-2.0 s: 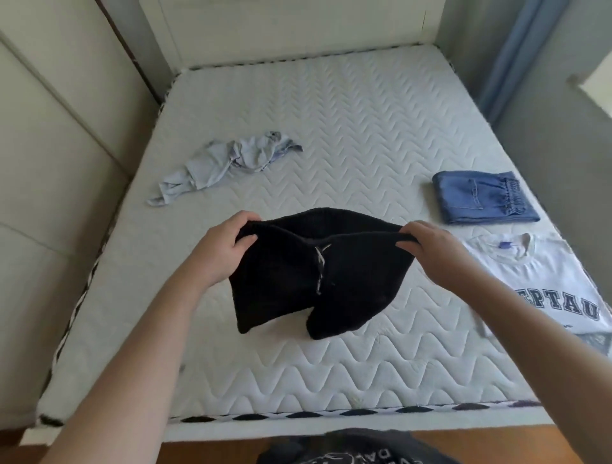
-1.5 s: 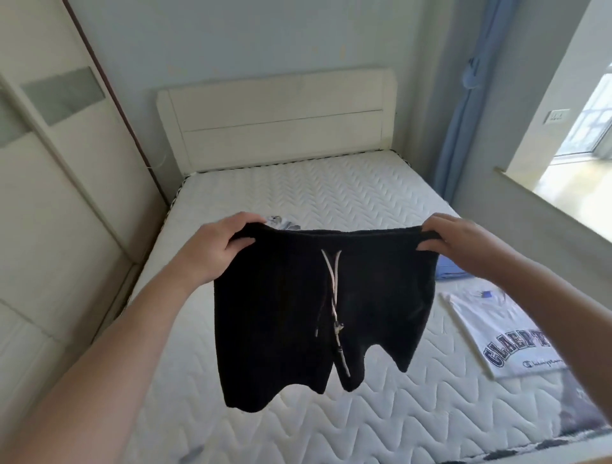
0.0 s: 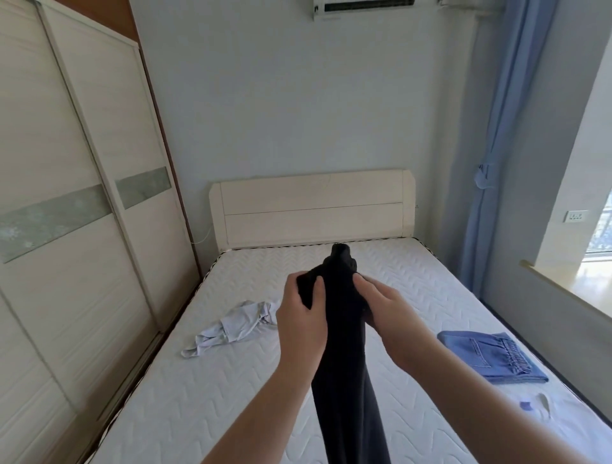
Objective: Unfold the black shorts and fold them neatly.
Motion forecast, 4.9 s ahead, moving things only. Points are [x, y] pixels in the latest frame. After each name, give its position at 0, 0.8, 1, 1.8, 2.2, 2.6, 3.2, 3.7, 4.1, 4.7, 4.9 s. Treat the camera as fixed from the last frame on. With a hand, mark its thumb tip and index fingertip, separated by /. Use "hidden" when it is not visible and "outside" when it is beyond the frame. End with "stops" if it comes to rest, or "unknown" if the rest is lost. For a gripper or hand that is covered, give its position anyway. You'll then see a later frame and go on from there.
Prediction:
black shorts: [342, 349] [348, 374] [347, 378] [383, 419] [363, 445] [365, 434] [370, 394] [364, 383] [388, 389] [430, 462] outside
left hand: [319, 277]/[319, 278] [320, 290]/[320, 281] [316, 291]/[319, 282] [353, 357]/[339, 287] [360, 363]/[362, 315] [360, 354]/[365, 333] [389, 310]/[381, 296] [359, 303]/[357, 287] [326, 332]/[319, 317] [338, 427]/[336, 416] outside/[337, 461]
right hand: [354, 276]/[336, 279] [399, 282]/[364, 286] [382, 301]/[377, 289] [347, 323]/[347, 319] [366, 338]/[370, 342] [417, 377]/[408, 378] [444, 417]/[422, 421] [443, 396]/[427, 386] [481, 364]/[468, 357] [510, 437]/[504, 420] [511, 452]/[503, 434]

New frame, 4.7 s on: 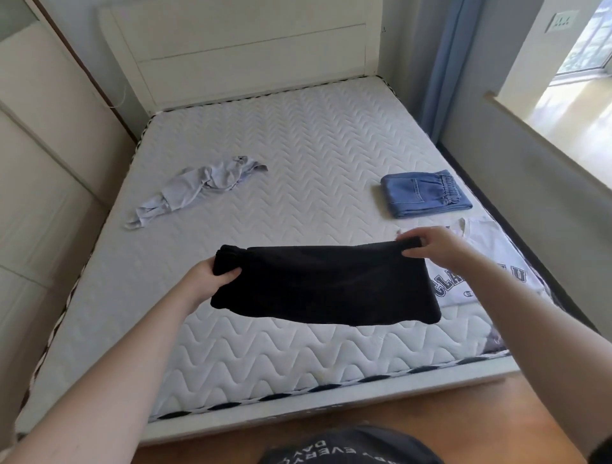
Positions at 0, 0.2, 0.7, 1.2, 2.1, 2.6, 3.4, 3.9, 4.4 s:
black shorts: [325, 284] [333, 301] [302, 333] [238, 343] [225, 330] [243, 334] [249, 329] stops
left hand: [241, 269]/[239, 261] [251, 303]/[248, 294] [233, 358]/[227, 352] [176, 375]/[173, 372] [190, 331]/[194, 325] [243, 293]/[243, 288] [252, 281]/[250, 281] [260, 284]/[258, 282] [264, 281]/[261, 280]
right hand: [403, 256]/[399, 243] [403, 267]/[398, 254] [357, 289]/[355, 282] [274, 287]/[269, 289] [271, 294]/[271, 290] [285, 292]/[296, 298] [295, 278]/[301, 274] [284, 280]/[293, 278] [290, 277]/[295, 271]

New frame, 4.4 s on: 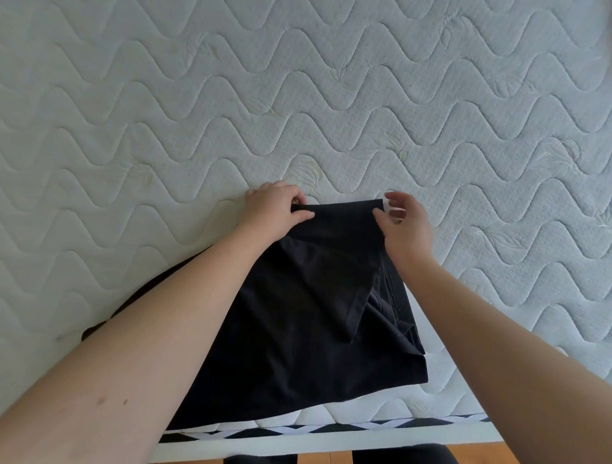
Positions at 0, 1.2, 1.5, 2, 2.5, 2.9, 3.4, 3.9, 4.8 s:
black shorts: [287, 320] [287, 325] [286, 321] [280, 318] [279, 316] [274, 314] [273, 312] [273, 314] [276, 356]
left hand: [313, 208]/[303, 203] [312, 232]/[304, 217] [295, 227]/[296, 217] [285, 213]/[280, 211] [289, 212]/[274, 192] [271, 223]/[265, 210] [270, 202]/[261, 199] [265, 219]/[254, 206] [283, 318]/[290, 295]
right hand: [376, 210]/[385, 194] [382, 246]/[391, 222] [390, 236]/[391, 216] [382, 222]/[387, 220] [374, 223]/[384, 214] [377, 217]/[388, 215] [374, 208]/[387, 210] [344, 233]/[349, 189] [402, 278]/[368, 255]

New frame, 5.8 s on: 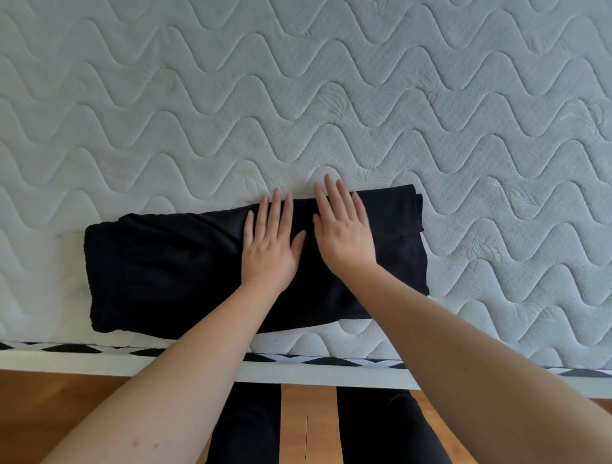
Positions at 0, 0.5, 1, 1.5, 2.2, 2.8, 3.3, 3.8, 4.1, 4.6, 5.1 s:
black shorts: [256, 266] [256, 263] [265, 263] [277, 263] [337, 259] [349, 271] [279, 274] [252, 272] [257, 269] [247, 271] [256, 273]
left hand: [298, 230]/[283, 198] [311, 236]/[305, 199] [356, 246]/[366, 220] [366, 263]/[378, 229] [359, 256]/[360, 219] [364, 264]/[378, 235] [243, 230]/[247, 204] [175, 236]/[173, 225] [166, 238]/[177, 228] [207, 236]/[183, 225] [207, 261]/[196, 234]
right hand: [321, 216]/[323, 186] [387, 234]/[419, 202] [404, 268]/[424, 286] [431, 230]/[434, 231] [485, 222]/[494, 240] [488, 232]/[479, 215] [337, 264]/[334, 248] [233, 256]/[233, 241] [180, 276]/[175, 257] [291, 204]/[313, 194] [305, 226]/[315, 224]

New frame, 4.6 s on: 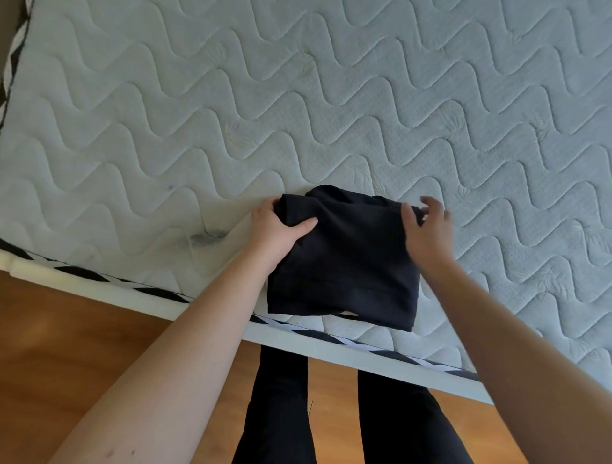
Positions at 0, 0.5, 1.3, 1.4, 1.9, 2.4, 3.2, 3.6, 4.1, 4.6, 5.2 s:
black shorts: [344, 258] [347, 261] [427, 197] [418, 205] [434, 207] [431, 206] [412, 196] [423, 201] [423, 201] [423, 201] [425, 206]
left hand: [319, 219]/[287, 203] [317, 242]/[306, 214] [348, 244]/[380, 220] [348, 267]/[382, 243] [406, 190]/[397, 160] [407, 182]/[406, 157] [395, 247]/[427, 217] [418, 185]/[422, 152] [404, 194]/[409, 155] [393, 192]/[380, 156] [389, 215]/[367, 203]
right hand: [402, 206]/[416, 201] [405, 229]/[409, 229] [505, 235]/[521, 226] [499, 255]/[508, 242] [455, 241]/[440, 253] [443, 251]/[429, 241] [489, 232]/[472, 262] [470, 171]/[480, 146] [453, 172]/[478, 144] [476, 194]/[498, 178] [473, 196]/[480, 195]

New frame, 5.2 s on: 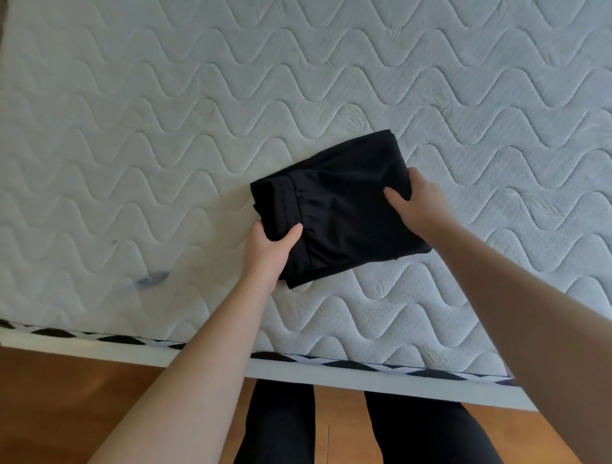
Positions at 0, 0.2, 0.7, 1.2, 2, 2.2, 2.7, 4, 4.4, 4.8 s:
black shorts: [339, 209] [356, 222] [440, 367] hidden hidden hidden hidden hidden hidden hidden
left hand: [301, 225]/[284, 218] [310, 239]/[292, 231] [333, 338]/[300, 255] unknown
right hand: [386, 188]/[396, 186] [412, 211]/[421, 208] [575, 380]/outside unknown

